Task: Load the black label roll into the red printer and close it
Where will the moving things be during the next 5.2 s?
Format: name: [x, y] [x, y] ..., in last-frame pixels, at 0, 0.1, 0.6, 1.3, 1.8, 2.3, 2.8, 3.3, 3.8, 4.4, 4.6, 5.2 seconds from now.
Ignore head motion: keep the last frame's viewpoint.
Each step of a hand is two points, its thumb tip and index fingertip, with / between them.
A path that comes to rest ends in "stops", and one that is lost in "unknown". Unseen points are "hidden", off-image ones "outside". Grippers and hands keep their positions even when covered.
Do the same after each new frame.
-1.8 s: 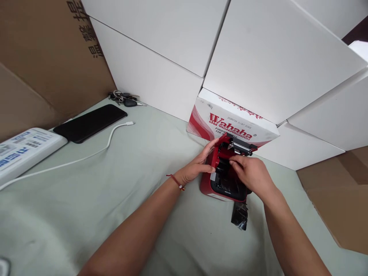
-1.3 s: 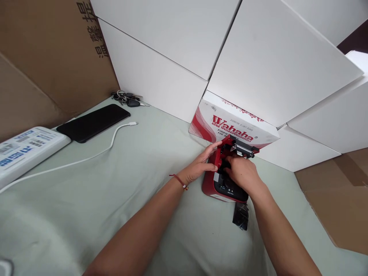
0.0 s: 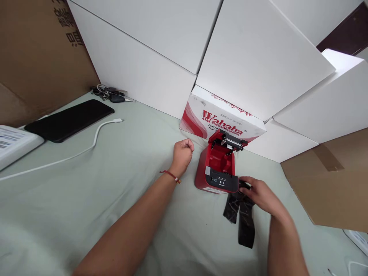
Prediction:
black label roll with white core: [247, 219] [247, 219] [247, 219] [247, 219] [247, 219] [247, 219] [247, 219] [247, 219] [247, 219] [247, 219] [244, 213] [267, 221]
black label roll with white core: [237, 198] [255, 197] [223, 164] [216, 165] [221, 165] [221, 175] [220, 178] [218, 170] [219, 167] [253, 192] [242, 175] [242, 175]
left hand: [191, 153]/[192, 152] [191, 154]/[193, 151] [192, 153]/[193, 151] [201, 144]/[203, 139] [208, 132]/[212, 127] [214, 150]/[220, 148] [210, 167]/[217, 160] [210, 169]/[208, 139] [210, 168]/[211, 142] stops
right hand: [244, 187]/[238, 180] [259, 192]/[251, 185] [224, 164]/[219, 154] [221, 197]/[218, 182] [223, 199]/[221, 185] [223, 200]/[221, 185] [224, 200]/[221, 186] [222, 201]/[220, 187] [222, 161]/[217, 157] [257, 185]/[248, 181] [241, 193]/[235, 189] [265, 217]/[255, 208]

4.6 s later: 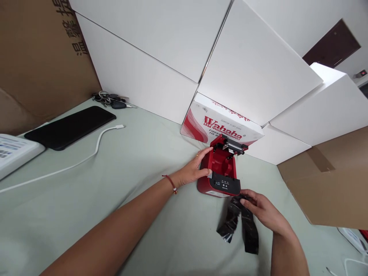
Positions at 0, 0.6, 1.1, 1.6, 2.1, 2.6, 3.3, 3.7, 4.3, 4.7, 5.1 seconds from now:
black label roll with white core: [248, 215] [271, 220] [223, 174] [220, 171] [221, 169] [222, 172] [222, 184] [220, 172] [222, 170] [241, 177] [258, 218]
left hand: [211, 171]/[213, 147] [211, 171]/[213, 148] [211, 170]/[214, 148] [211, 170]/[212, 146] [213, 165]/[212, 146] [219, 141]/[224, 147] [216, 175]/[221, 167] [212, 176]/[207, 145] [211, 174]/[212, 149] stops
right hand: [243, 196]/[237, 192] [267, 218]/[257, 210] [223, 165]/[218, 160] [227, 171]/[222, 164] [227, 199]/[227, 187] [228, 202]/[228, 188] [228, 202]/[228, 189] [226, 203]/[227, 189] [222, 168]/[216, 163] [244, 179]/[239, 170] [252, 198]/[248, 196]

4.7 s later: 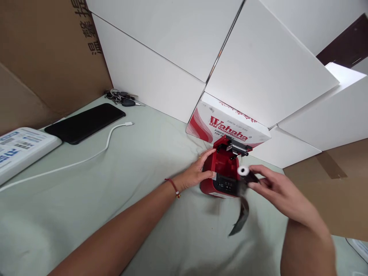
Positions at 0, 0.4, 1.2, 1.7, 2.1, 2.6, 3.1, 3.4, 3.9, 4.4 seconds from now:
black label roll with white core: [246, 179] [260, 223] stops
black label roll with white core: [243, 179] [243, 179] [292, 224] [229, 173] [222, 167] [226, 171] [230, 172] [231, 177] [230, 185] [230, 175]
left hand: [215, 175]/[217, 149] [215, 173]/[215, 149] [215, 173]/[216, 150] [216, 173]/[216, 150] [214, 174]/[216, 151] [216, 173]/[216, 151] [226, 132]/[226, 131] [221, 151]/[226, 145] [218, 176]/[220, 156] [217, 176]/[208, 146]
right hand: [249, 182]/[243, 172] [255, 201]/[251, 199] [291, 221]/[274, 209] [231, 170]/[225, 160] [224, 165]/[219, 158] [228, 203]/[225, 189] [229, 206]/[228, 191] stops

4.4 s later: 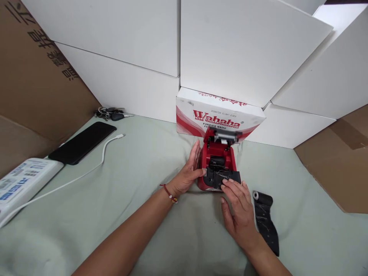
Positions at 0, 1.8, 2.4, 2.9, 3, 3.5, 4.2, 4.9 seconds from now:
black label roll with white core: [264, 212] [264, 212] [268, 219] [224, 163] [220, 164] [215, 166] [218, 164] [221, 179]
black label roll with white core: [217, 167] [248, 182] [247, 176] stops
right hand: [226, 199]/[220, 186] [256, 174]/[252, 169] [266, 210]/[257, 203] [227, 160]/[220, 151] [223, 159]/[217, 151] [218, 158]/[214, 153] [230, 195]/[224, 183] [231, 198]/[224, 184]

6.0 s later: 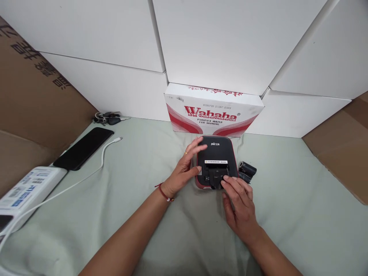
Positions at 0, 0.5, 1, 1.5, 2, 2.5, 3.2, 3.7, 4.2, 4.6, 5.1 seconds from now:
black label roll with white core: [216, 176] [213, 162] [217, 161] [253, 176] [264, 198] stops
black label roll with white core: [247, 172] [247, 172] [247, 172] [247, 172] [247, 176] [231, 165] [214, 156] [208, 162] [214, 161] [215, 172] [211, 175]
left hand: [203, 168]/[206, 149] [203, 167]/[200, 139] [204, 167]/[203, 140] [203, 166]/[203, 139] [203, 164]/[202, 138] [203, 164]/[200, 136] [203, 165]/[200, 136] [202, 165]/[202, 139] [198, 128]/[199, 118] [195, 147]/[209, 150] [203, 168]/[208, 160]
right hand: [229, 195]/[222, 182] [231, 195]/[223, 183] [218, 157]/[215, 153] [258, 173]/[253, 165] [250, 169]/[247, 162] [236, 165]/[227, 157] [215, 153]/[210, 147] [223, 188]/[213, 179] [225, 191]/[215, 178] stops

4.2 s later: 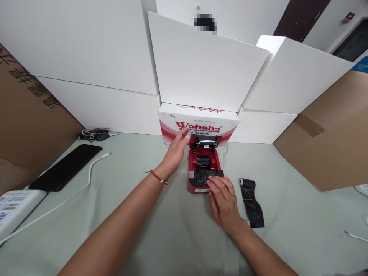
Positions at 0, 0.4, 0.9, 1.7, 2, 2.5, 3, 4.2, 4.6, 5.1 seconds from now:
black label roll with white core: [249, 195] [249, 195] [249, 195] [249, 195] [249, 195] [249, 195] [247, 192] [205, 165] [197, 168] [202, 166]
black label roll with white core: [204, 166] [205, 176] [201, 179] [192, 169] [197, 168] [192, 173] [191, 213] stops
left hand: [189, 139]/[189, 131] [187, 156]/[199, 158] [195, 173]/[198, 167] [193, 173]/[189, 149] [193, 173]/[191, 150] [193, 172]/[191, 150] [193, 171]/[191, 150] [194, 172]/[192, 150] [193, 171]/[192, 150] [191, 155]/[190, 141]
right hand: [214, 194]/[205, 182] [214, 194]/[206, 182] [214, 193]/[206, 183] [215, 182]/[210, 183] [208, 162]/[205, 157] [215, 165]/[213, 159] [240, 183]/[236, 177] [204, 161]/[200, 156] [209, 181]/[202, 176] [212, 195]/[203, 183]

